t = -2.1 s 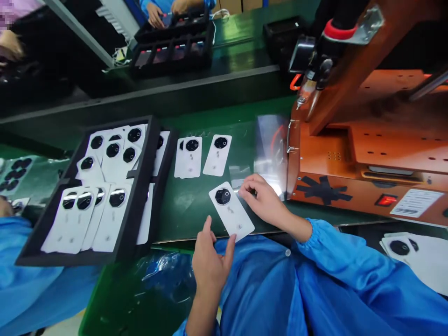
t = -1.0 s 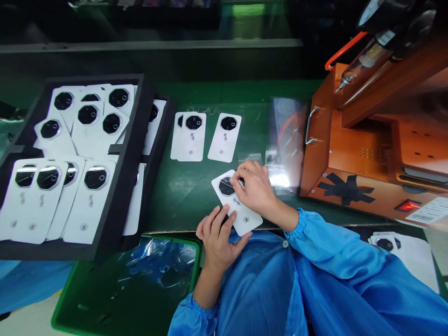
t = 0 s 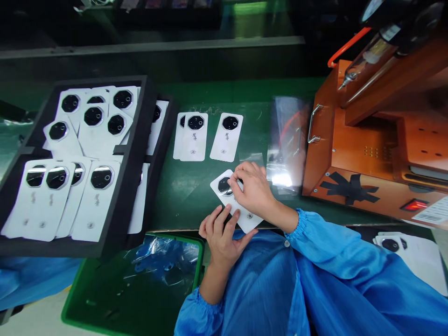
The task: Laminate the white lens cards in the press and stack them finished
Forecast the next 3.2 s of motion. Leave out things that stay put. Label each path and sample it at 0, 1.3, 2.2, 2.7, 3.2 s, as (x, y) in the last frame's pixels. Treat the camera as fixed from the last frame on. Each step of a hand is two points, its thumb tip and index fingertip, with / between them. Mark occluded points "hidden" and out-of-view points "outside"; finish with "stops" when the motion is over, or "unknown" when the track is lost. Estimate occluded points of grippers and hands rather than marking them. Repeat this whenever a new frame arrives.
white phone back card with black lens: (236, 201) (348, 236) (402, 162) (399, 165) (396, 167)
white phone back card with black lens: hidden outside outside outside (279, 159)
left hand: (254, 227)/(239, 211) (331, 201)/(332, 177) outside outside (306, 197)/(294, 160)
right hand: (232, 180)/(233, 185) (429, 295)/(387, 276) outside/(426, 167) (434, 174)/(419, 173) outside

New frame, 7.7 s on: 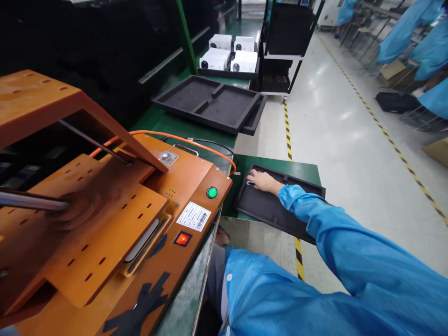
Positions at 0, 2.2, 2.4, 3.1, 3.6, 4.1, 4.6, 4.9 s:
white phone back card with black lens: (258, 181) (269, 166) (269, 166) (267, 168) stops
right hand: (256, 187)/(248, 179) (266, 171)/(286, 163) (265, 171)/(284, 161) unknown

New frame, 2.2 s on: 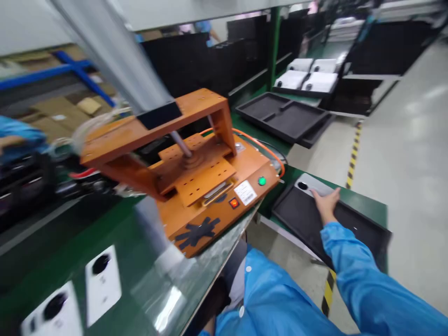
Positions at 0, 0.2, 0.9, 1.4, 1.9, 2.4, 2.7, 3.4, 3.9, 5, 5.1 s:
white phone back card with black lens: (103, 285) (103, 285) (103, 285) (103, 285) (103, 285) (103, 285) (108, 301) (133, 335) (135, 335) outside (170, 292)
small clear film: hidden hidden hidden (155, 288) (136, 290) (155, 296) (129, 304) (102, 334) (109, 331) hidden hidden

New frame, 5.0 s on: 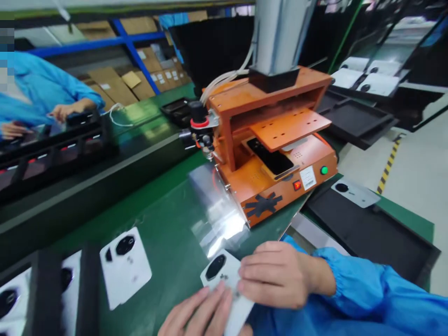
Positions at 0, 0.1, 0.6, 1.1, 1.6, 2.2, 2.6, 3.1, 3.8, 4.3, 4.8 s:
white phone back card with black lens: (227, 289) (258, 250) (286, 223) (269, 224) (276, 222) (277, 218) (268, 236) (225, 274) (221, 274) (220, 275) (244, 289)
right hand: (256, 297)/(244, 288) (296, 262)/(281, 254) (326, 251)/(312, 242) (308, 249)/(293, 240) (316, 246)/(299, 239) (316, 244)/(302, 237) (303, 258)/(292, 252) (255, 287)/(244, 283) (210, 245)/(201, 245) (209, 247)/(201, 246) (272, 308)/(260, 300)

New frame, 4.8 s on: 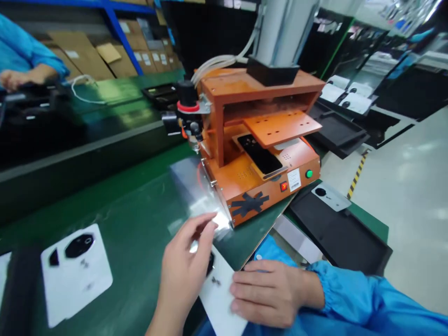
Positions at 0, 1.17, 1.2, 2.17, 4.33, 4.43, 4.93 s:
white phone back card with black lens: (287, 144) (169, 207) (164, 205) hidden (335, 199) (329, 197) (320, 198)
white phone back card with black lens: (223, 294) (267, 161) (266, 161) (272, 170) stops
left hand: (212, 229)/(214, 219) (184, 233)/(174, 213) (183, 231)/(173, 211) (248, 204)/(221, 183) (272, 280)/(274, 267) (275, 284)/(277, 270) (209, 292)/(202, 266)
right hand: (251, 314)/(239, 306) (280, 166)/(268, 164) (280, 166)/(268, 164) (309, 177)/(319, 170) (333, 204)/(335, 201) (334, 203)/(336, 199) (264, 249)/(260, 249)

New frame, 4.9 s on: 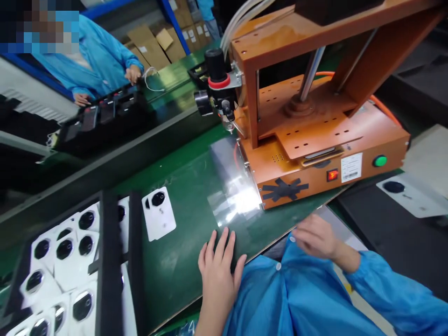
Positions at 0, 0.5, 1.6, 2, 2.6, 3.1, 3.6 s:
white phone back card with black lens: (162, 211) (162, 211) (162, 211) (159, 208) (189, 226) (221, 234) (222, 231)
small clear film: hidden (213, 213) (215, 222) (224, 229) (217, 218) (208, 216) (203, 219)
left hand: (238, 254)/(234, 234) (212, 219)/(207, 207) (218, 219)/(209, 203) (182, 210)/(166, 201) (178, 237)/(160, 222) (228, 266)/(219, 247) (232, 257)/(223, 242)
right hand: (296, 236)/(291, 235) (216, 210)/(217, 210) (217, 216)/(221, 217) (235, 225)/(235, 227) (223, 214)/(228, 218) (212, 205)/(213, 209) (207, 215)/(209, 218)

